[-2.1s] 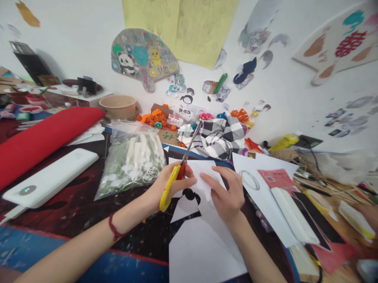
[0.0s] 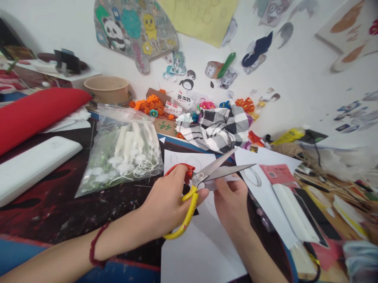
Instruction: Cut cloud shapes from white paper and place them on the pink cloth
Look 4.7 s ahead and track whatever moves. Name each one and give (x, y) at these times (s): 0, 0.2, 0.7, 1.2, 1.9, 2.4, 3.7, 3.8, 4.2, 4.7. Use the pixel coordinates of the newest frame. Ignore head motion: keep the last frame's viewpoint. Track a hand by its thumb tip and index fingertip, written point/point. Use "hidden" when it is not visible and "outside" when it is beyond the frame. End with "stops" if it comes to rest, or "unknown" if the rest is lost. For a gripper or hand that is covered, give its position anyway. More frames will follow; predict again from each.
red and yellow handled scissors: (196, 181) (196, 181) (196, 181) (196, 180) (196, 180) (195, 180) (193, 176) (193, 176) (183, 166) (176, 163)
white paper cloud cutout: (220, 177) (219, 177) (220, 178) (220, 177) (222, 176) (224, 175) (217, 175) (216, 175) (215, 173) (199, 185)
left hand: (203, 191)/(189, 184) (203, 191)/(189, 185) (202, 189)/(190, 182) (200, 188)/(190, 181) (200, 188)/(188, 182) (197, 187)/(187, 181) (198, 183)/(185, 178) (198, 183)/(184, 179) (195, 174)/(185, 172) (192, 173)/(185, 168)
right hand: (214, 172)/(212, 170) (215, 174)/(212, 170) (215, 175)/(211, 171) (215, 176)/(214, 173) (216, 175)/(216, 171) (216, 174)/(217, 171) (215, 175)/(206, 183) (212, 176)/(202, 179) (222, 172)/(219, 195) (200, 180)/(204, 199)

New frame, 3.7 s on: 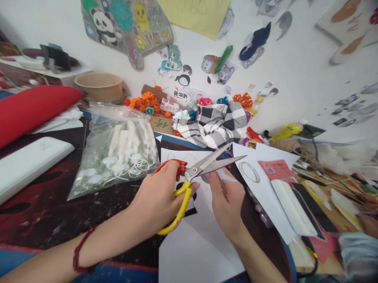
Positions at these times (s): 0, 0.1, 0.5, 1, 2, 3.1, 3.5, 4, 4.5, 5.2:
red and yellow handled scissors: (190, 175) (190, 175) (179, 164) (171, 162) (176, 163) (175, 164) (176, 165) (181, 170) (186, 177) (187, 179)
white paper cloud cutout: (214, 173) (213, 173) (212, 172) (195, 184) (199, 187) (205, 170) (206, 172) (230, 170) (230, 170) (231, 173)
left hand: (195, 181)/(181, 177) (194, 182)/(181, 178) (191, 173)/(181, 171) (188, 171)/(181, 167) (187, 174)/(181, 164) (193, 178)/(183, 173) (193, 177)/(183, 173) (186, 184)/(176, 170) (190, 190)/(181, 177) (193, 193)/(181, 179)
right hand: (212, 173)/(203, 182) (209, 175)/(199, 178) (219, 170)/(216, 193) (197, 178)/(201, 199) (199, 176)/(195, 203) (200, 173)/(199, 186) (199, 175)/(200, 182) (220, 169)/(217, 170) (216, 171)/(214, 167) (215, 175)/(216, 166)

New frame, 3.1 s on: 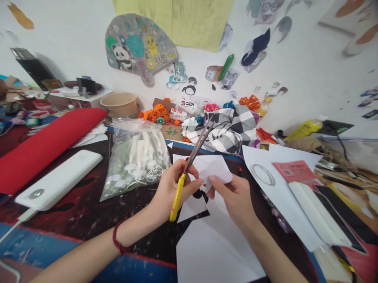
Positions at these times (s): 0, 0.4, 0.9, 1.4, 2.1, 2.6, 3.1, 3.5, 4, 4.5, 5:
red and yellow handled scissors: (187, 168) (187, 169) (193, 173) (197, 180) (199, 181) (199, 181) (199, 182) (199, 182) (199, 182) (199, 182) (196, 177)
white paper cloud cutout: (214, 173) (216, 174) (239, 172) (239, 172) stops
left hand: (204, 180)/(195, 176) (204, 179)/(195, 176) (198, 186)/(188, 174) (202, 192)/(193, 179) (205, 194)/(193, 181) (205, 194)/(193, 182) (207, 195)/(193, 183) (207, 196)/(193, 184) (206, 195)/(193, 184) (206, 194)/(194, 183) (203, 189)/(194, 180)
right hand: (210, 176)/(210, 188) (210, 177)/(211, 184) (228, 171)/(226, 172) (225, 173)/(223, 170) (224, 177)/(225, 169) (225, 178)/(226, 168) (225, 179)/(226, 171) (225, 178)/(225, 171) (226, 178)/(225, 171) stops

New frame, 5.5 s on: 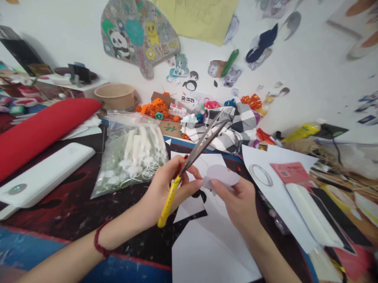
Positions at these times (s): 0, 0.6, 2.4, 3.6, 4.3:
red and yellow handled scissors: (182, 171) (175, 145) hidden (181, 136) (182, 138)
white paper cloud cutout: (220, 177) (211, 159) (203, 142) stops
left hand: (202, 181)/(193, 176) (193, 155)/(182, 152) unknown
right hand: (211, 180)/(211, 181) (211, 166)/(207, 173) (213, 147)/(209, 156) (219, 146)/(215, 150) (214, 148)/(213, 152)

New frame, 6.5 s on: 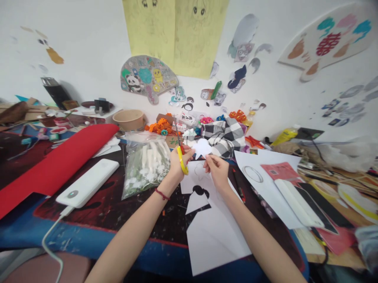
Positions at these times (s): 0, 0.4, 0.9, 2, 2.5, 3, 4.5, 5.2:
red and yellow handled scissors: (180, 148) (181, 149) (181, 149) (181, 148) (184, 149) (186, 148) (198, 162) (197, 162)
white paper cloud cutout: (202, 148) (203, 148) (204, 149) (204, 149) (206, 152) (207, 151) (228, 143) (228, 143)
left hand: (197, 149)/(190, 150) (198, 150)/(190, 151) (199, 150)/(190, 151) (199, 150)/(191, 151) (202, 153)/(193, 152) (200, 149)/(193, 152) (200, 165)/(194, 160) (192, 164)/(192, 161)
right hand: (207, 156)/(204, 161) (208, 157)/(204, 162) (210, 157)/(206, 164) (217, 151)/(212, 156) (213, 153)/(212, 158) (215, 153)/(214, 157) (237, 145)/(233, 150) (237, 145)/(234, 149)

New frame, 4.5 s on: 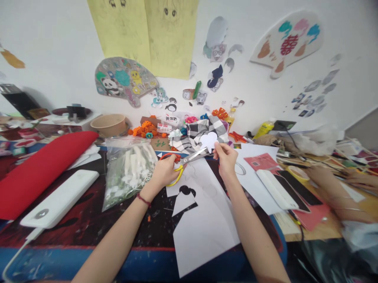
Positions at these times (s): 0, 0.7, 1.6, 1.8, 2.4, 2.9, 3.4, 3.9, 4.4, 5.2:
left hand: (185, 165)/(179, 161) (177, 165)/(177, 162) (179, 166)/(176, 165) (178, 166)/(175, 166) (177, 166)/(175, 166) (177, 166)/(175, 166) stops

